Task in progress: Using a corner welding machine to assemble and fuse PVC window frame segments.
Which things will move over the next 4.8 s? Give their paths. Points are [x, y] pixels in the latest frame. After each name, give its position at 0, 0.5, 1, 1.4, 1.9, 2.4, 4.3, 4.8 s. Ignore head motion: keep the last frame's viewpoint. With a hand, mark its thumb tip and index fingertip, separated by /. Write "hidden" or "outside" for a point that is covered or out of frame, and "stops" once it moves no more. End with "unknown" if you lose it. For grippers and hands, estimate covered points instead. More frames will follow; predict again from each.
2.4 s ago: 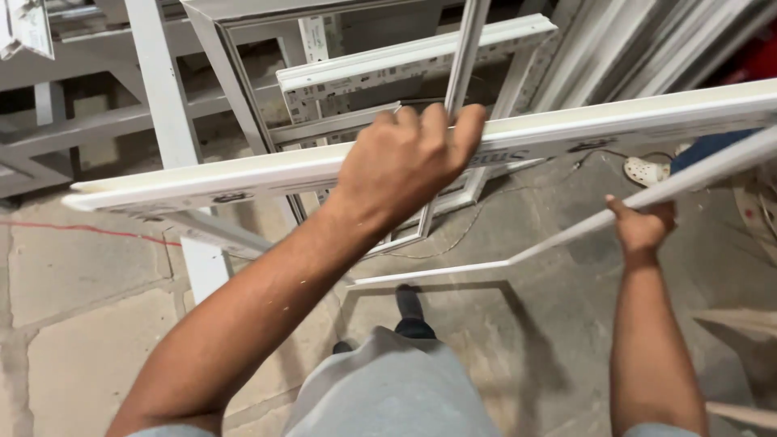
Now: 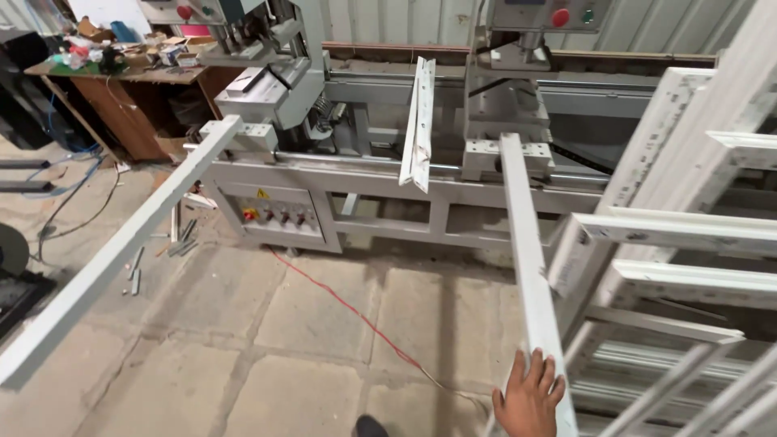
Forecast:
short white mitred PVC profile: hidden hidden hidden hidden hidden hidden [429, 103] [493, 124]

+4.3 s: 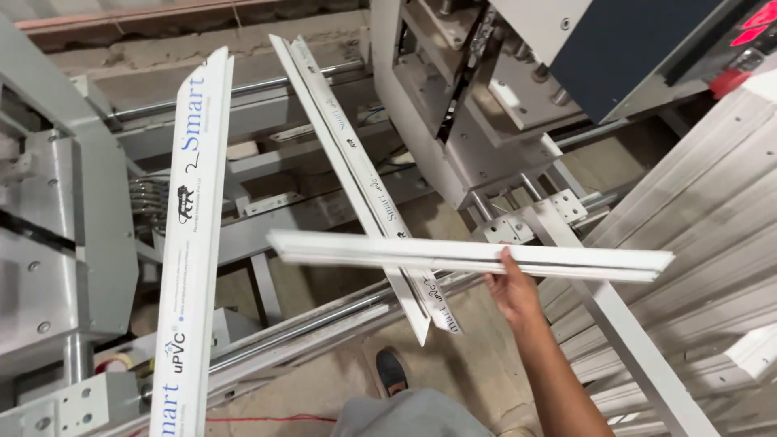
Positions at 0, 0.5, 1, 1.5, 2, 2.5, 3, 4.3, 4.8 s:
short white mitred PVC profile: [474, 257] [565, 242] [556, 233] [556, 223] stops
short white mitred PVC profile: hidden hidden [249, 276] [284, 308] [242, 384] outside outside outside outside
right hand: [506, 252]/[500, 249] [588, 246]/[567, 236] [591, 247]/[555, 240] [389, 276]/[380, 280] [211, 419]/[211, 411] outside [282, 402]/[288, 405] [417, 292]/[438, 278] [401, 243]/[408, 246]

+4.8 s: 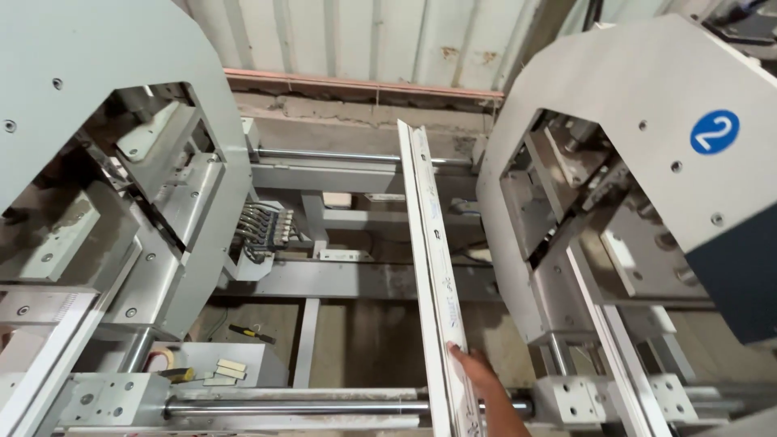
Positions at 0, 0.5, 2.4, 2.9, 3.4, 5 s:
long white mitred PVC profile: [444, 279] [438, 285] [239, 429] [298, 391] [380, 249] hidden
right hand: [449, 347]/[456, 352] [440, 346]/[441, 335] outside [338, 365]/[347, 353] [381, 239]/[384, 236] unknown

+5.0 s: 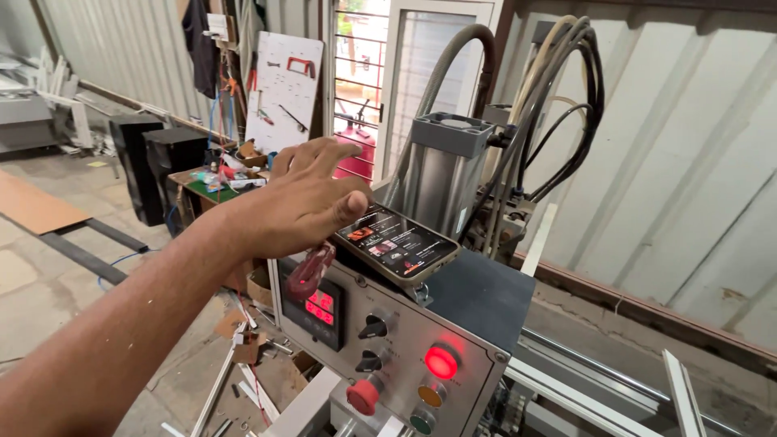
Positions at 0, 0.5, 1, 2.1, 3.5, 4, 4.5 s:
left hand: [362, 201]/[361, 208] [356, 205]/[372, 189] [189, 412]/[203, 393] outside/[411, 419] unknown

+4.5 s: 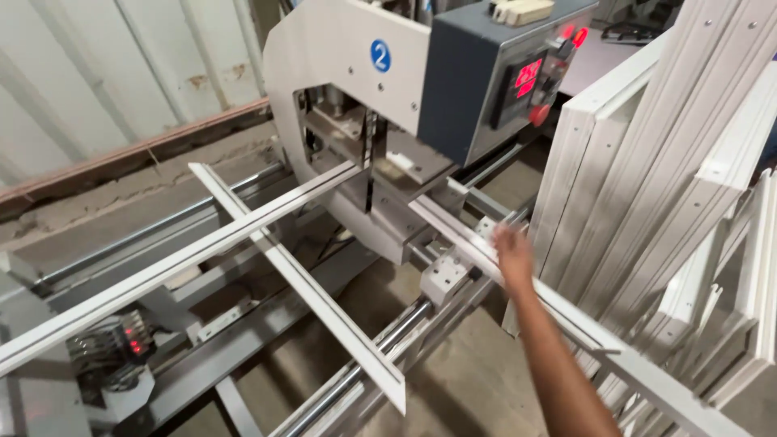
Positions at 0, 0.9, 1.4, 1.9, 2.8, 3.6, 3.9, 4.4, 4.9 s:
left hand: [188, 404]/[164, 382] outside outside outside outside outside outside outside outside
right hand: [500, 232]/[501, 228] [528, 186]/[518, 188] outside outside outside outside outside outside outside

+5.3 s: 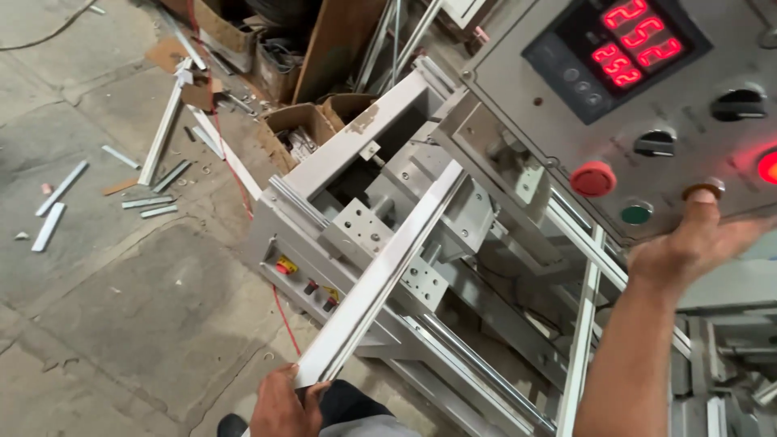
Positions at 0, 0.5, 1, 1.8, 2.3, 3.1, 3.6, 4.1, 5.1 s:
short white mitred PVC profile: [718, 432] [718, 432] [718, 432] [718, 432] [718, 432] outside outside outside outside
short white mitred PVC profile: [382, 273] [379, 275] [377, 280] [375, 286] [462, 299] hidden hidden hidden hidden
right hand: [704, 197]/[766, 169] [704, 193]/[700, 152] [704, 199]/[679, 171] [695, 193]/[764, 201] [527, 428]/[556, 405] outside outside outside outside

